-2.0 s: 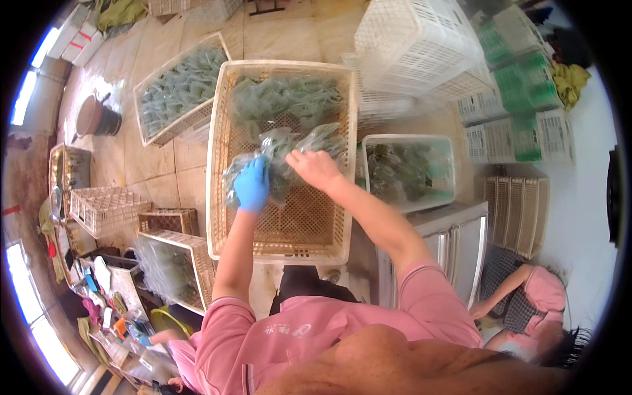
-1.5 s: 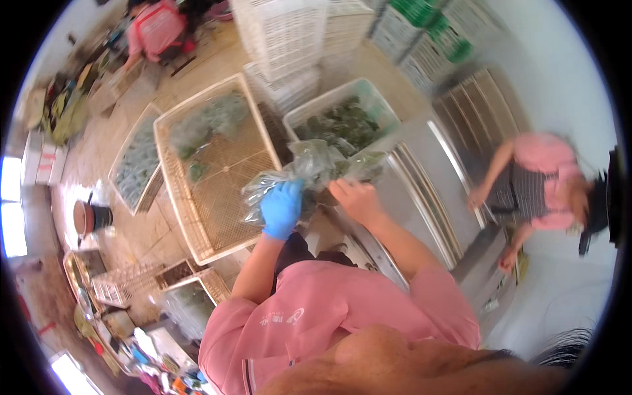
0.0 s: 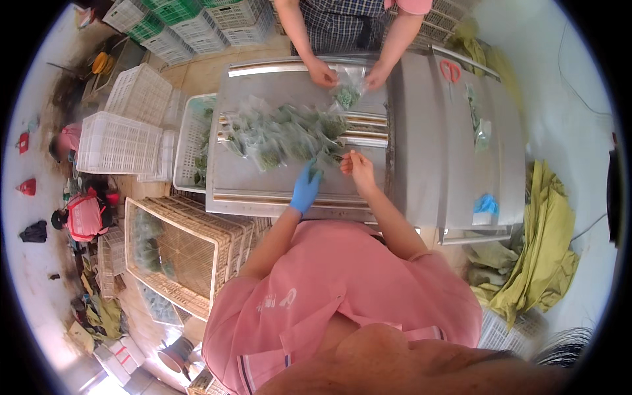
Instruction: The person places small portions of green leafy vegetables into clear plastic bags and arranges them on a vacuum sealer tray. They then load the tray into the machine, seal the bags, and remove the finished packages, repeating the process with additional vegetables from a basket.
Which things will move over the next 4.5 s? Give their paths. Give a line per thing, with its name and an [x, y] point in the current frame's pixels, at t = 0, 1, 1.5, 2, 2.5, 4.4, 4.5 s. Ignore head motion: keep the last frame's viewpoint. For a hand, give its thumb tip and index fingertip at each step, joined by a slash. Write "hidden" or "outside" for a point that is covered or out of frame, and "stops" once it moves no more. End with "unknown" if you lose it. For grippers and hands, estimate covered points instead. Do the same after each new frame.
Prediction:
loose green leaves: hidden hidden [293, 180] [265, 207] [237, 249] [250, 262] [250, 262]
clear bag of greens: [331, 158] [330, 171] [327, 169] [328, 170] [331, 168] stops
left hand: [319, 174]/[316, 164] [322, 169]/[326, 161] [301, 179]/[301, 172] [273, 209]/[274, 203] [241, 246]/[241, 243] [234, 258]/[250, 254] [233, 257]/[250, 253]
right hand: [350, 153]/[344, 156] [341, 172]/[339, 174] [341, 172]/[338, 173] [338, 176]/[336, 178] [342, 180]/[341, 181] stops

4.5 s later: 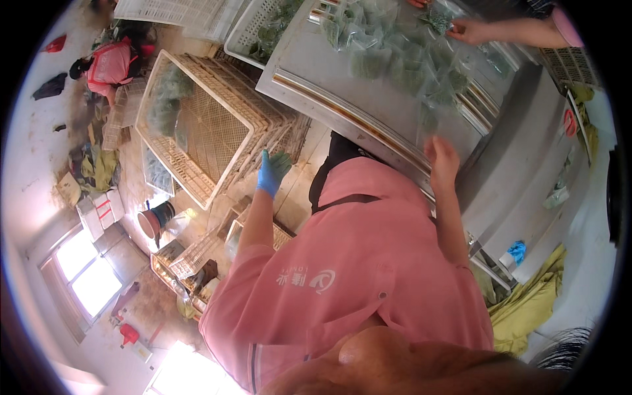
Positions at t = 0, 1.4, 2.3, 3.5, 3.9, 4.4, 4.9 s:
loose green leaves: [279, 161] [408, 120] [416, 139] hidden [417, 131] [399, 118] [404, 123]
clear bag of greens: [428, 118] [433, 133] [437, 149] [455, 160] stops
clear bag of greens: hidden hidden hidden [457, 84] [441, 131] [425, 119] [428, 123]
left hand: [263, 149]/[283, 151] [417, 130]/[417, 123] [419, 150]/[419, 139] [424, 163]/[427, 136] [426, 120]/[425, 122] [407, 123]/[406, 109] [412, 136]/[410, 107]
right hand: [436, 138]/[433, 138] [432, 152]/[430, 153] [427, 186]/[429, 178] [458, 100]/[451, 115] [448, 144]/[445, 147] [430, 146]/[433, 148] [431, 137]/[425, 137]

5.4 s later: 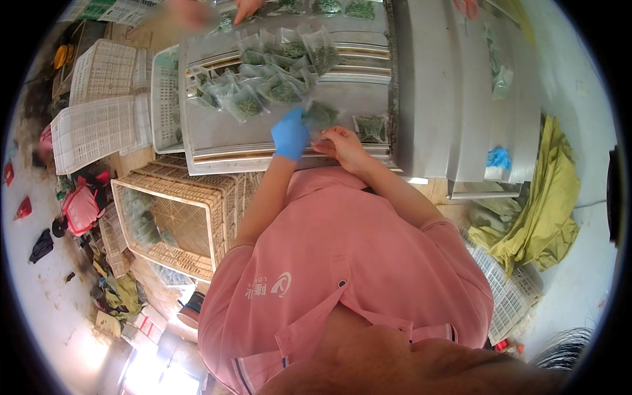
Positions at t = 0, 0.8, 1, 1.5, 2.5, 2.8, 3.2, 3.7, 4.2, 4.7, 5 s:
loose green leaves: [304, 127] [302, 124] [308, 125] [307, 132] [271, 126] [269, 124] [274, 131] hidden hidden hidden [244, 131]
clear bag of greens: [321, 116] [321, 110] [326, 115] [324, 122] hidden hidden [334, 124] stops
clear bag of greens: hidden hidden hidden [284, 89] [287, 103] [290, 113] [292, 124] [295, 125] [290, 128] stops
clear bag of greens: [246, 104] [246, 104] [246, 104] [246, 104] [246, 104] [246, 104] [246, 104] [246, 104] [246, 104] [246, 104] [249, 117]
left hand: [306, 121]/[302, 116] [311, 127]/[307, 115] [313, 127]/[311, 117] [309, 136]/[309, 124] [263, 116]/[271, 114] [278, 124]/[275, 115] [280, 135]/[277, 122] [282, 138]/[280, 125] [288, 155]/[282, 143] [232, 127]/[234, 121] [238, 124]/[241, 119]
right hand: [324, 133]/[325, 135] [347, 128]/[351, 129] [347, 136]/[350, 133] [349, 154]/[347, 143] [303, 103]/[298, 109] [307, 128]/[308, 124] [309, 148]/[313, 145] [313, 155]/[311, 149] [308, 151]/[311, 147] [283, 131]/[286, 123] [267, 101]/[265, 107]

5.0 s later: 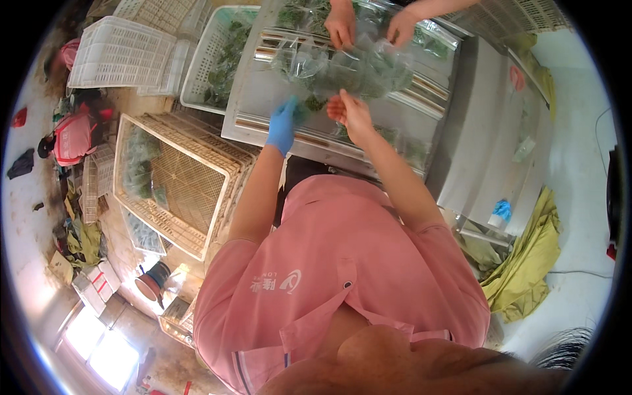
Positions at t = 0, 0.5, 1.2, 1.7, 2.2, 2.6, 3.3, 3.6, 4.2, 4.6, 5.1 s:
loose green leaves: [300, 113] hidden hidden [250, 100] [265, 105] [266, 97] [249, 92] [248, 96] [234, 91] hidden hidden
clear bag of greens: [315, 101] [318, 101] hidden hidden [306, 112] stops
clear bag of greens: hidden [289, 60] [292, 61] [272, 97] [282, 102] [282, 109] [276, 105] stops
clear bag of greens: hidden hidden hidden [309, 72] [309, 72] [309, 72] [267, 93] [260, 96] [249, 98] stops
clear bag of greens: hidden hidden hidden hidden hidden hidden hidden hidden [310, 67] [308, 63] [272, 81]
left hand: [298, 103]/[300, 100] [305, 110]/[301, 96] [280, 52]/[279, 49] [257, 101]/[259, 94] [269, 110]/[270, 99] [272, 99]/[270, 93] [257, 96]/[257, 88] [252, 99]/[251, 90] [240, 95]/[237, 85] [296, 55]/[295, 43] [260, 72]/[258, 72]
right hand: [338, 94]/[332, 98] [330, 121]/[333, 120] [299, 118]/[302, 111] [289, 103]/[289, 102] [291, 130]/[296, 126] [293, 141]/[295, 136] [283, 110]/[282, 108] [276, 122]/[278, 117] [271, 134]/[273, 132] [300, 92]/[302, 88] [294, 73]/[295, 73]

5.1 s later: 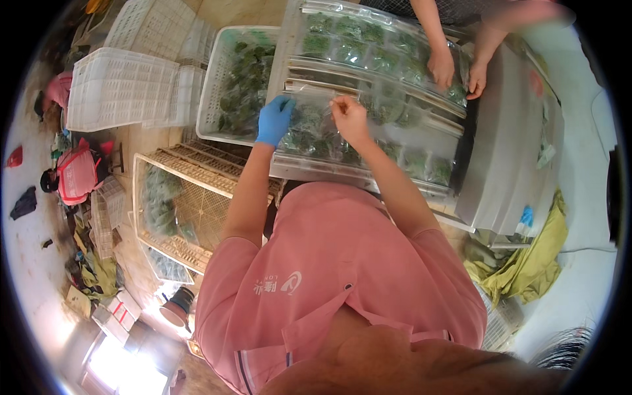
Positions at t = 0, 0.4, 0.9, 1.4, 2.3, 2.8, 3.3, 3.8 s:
clear bag of greens: hidden hidden [383, 101] [380, 81] [377, 81] [378, 83] [377, 112] [377, 129]
left hand: [296, 105]/[291, 104] [296, 108]/[291, 106] [296, 94]/[288, 90] [343, 110]/[341, 108] [323, 91]/[316, 89] [365, 83]/[363, 83] [362, 111]/[357, 97] [373, 138]/[376, 127]
right hand: [332, 105]/[332, 104] [341, 100]/[339, 96] [338, 115]/[337, 113] [380, 112]/[384, 102] [337, 126]/[342, 118] [385, 112]/[389, 108] [387, 122]/[387, 118] [384, 131]/[383, 128]

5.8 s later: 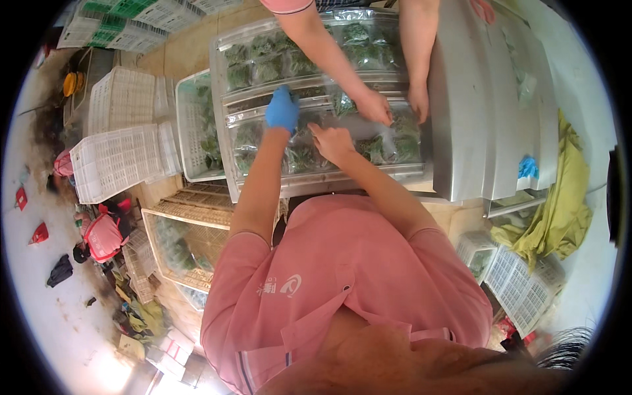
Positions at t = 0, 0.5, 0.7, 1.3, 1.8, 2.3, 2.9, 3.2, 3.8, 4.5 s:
clear bag of greens: [342, 103] [325, 112] [328, 123] [347, 122] stops
left hand: [295, 95]/[287, 90] [315, 120]/[310, 117] [317, 133]/[315, 130] [328, 114]/[325, 111] [330, 113]/[319, 107] [343, 132]/[342, 114] [337, 143]/[330, 128] [330, 142]/[323, 129] [322, 143]/[316, 125] [322, 148]/[316, 126]
right hand: [311, 140]/[311, 125] [349, 121]/[348, 110] [347, 117]/[343, 105] [367, 113]/[370, 107] [398, 127]/[401, 109] [394, 123]/[399, 106] [403, 97]/[403, 92] [406, 93]/[408, 86] [399, 123]/[405, 108] [388, 202]/[388, 198]

